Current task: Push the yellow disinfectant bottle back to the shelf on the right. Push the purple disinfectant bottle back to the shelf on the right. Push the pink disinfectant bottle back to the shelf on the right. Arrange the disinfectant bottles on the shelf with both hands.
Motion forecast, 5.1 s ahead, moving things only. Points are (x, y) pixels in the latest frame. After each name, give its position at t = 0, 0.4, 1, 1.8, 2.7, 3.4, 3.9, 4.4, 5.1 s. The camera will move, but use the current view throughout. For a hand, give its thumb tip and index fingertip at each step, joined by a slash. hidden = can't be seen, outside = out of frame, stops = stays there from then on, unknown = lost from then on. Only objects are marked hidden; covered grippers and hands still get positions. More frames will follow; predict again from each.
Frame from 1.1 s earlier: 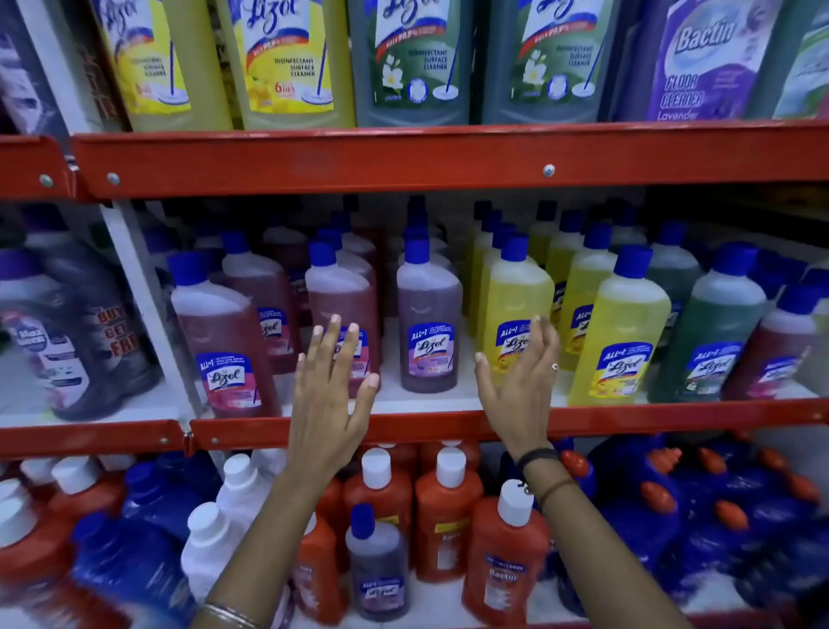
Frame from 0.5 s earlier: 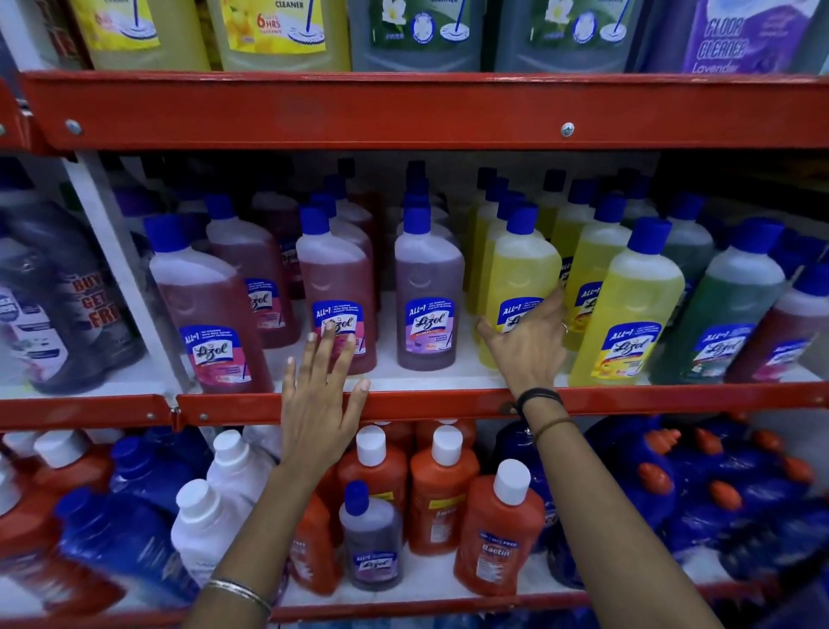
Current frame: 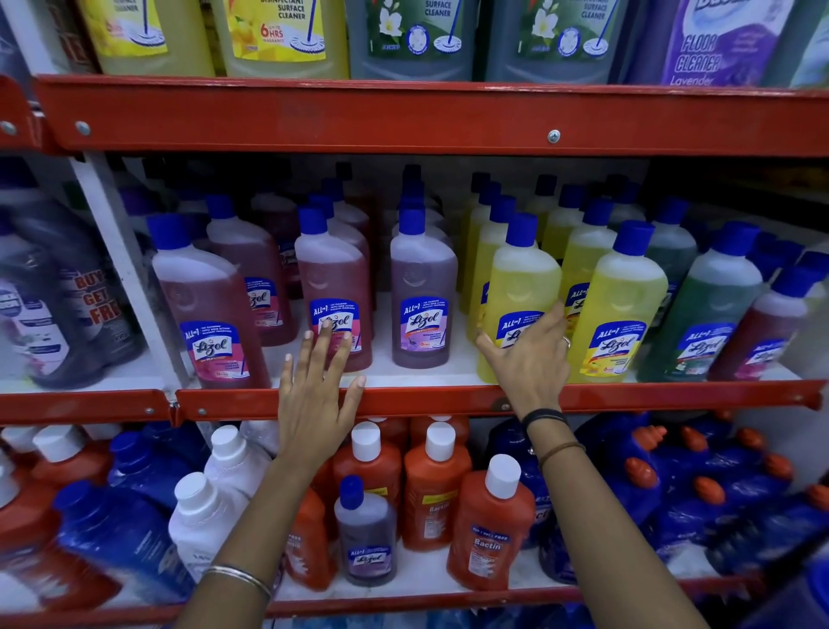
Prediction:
purple disinfectant bottle: (422, 292) (422, 292) (422, 292) (423, 305) (402, 311) stops
pink disinfectant bottle: (334, 293) (334, 293) (334, 293) (334, 293) (334, 293) (320, 304) (306, 309) (298, 311) (291, 312)
left hand: (358, 378)/(345, 336) (358, 377)/(345, 337) (348, 387)/(333, 341) (344, 391)/(330, 345) (292, 438)/(273, 385) (287, 443)/(269, 384) (299, 437)/(266, 370) (262, 348)/(293, 329) (302, 370)/(316, 363)
right hand: (480, 331)/(559, 301) (484, 340)/(570, 306) (394, 355)/(445, 321) (391, 343)/(456, 326) (298, 345)/(348, 317) (292, 337)/(364, 308) (290, 338)/(363, 317) (377, 363)/(365, 344) (489, 363)/(476, 337)

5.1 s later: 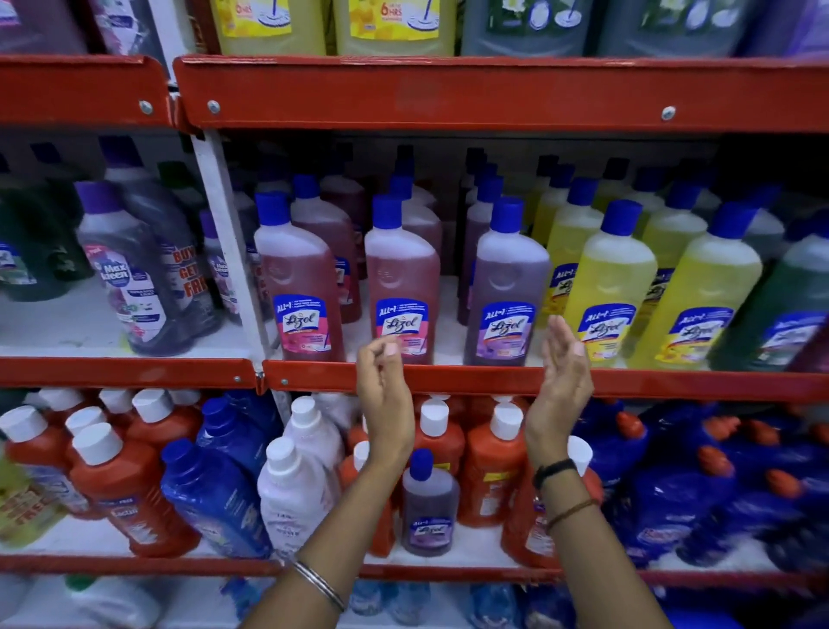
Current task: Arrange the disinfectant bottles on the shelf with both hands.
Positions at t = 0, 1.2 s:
left hand: (392, 343)/(399, 338) (454, 329)/(462, 314)
right hand: (577, 343)/(557, 318) (644, 347)/(592, 332)

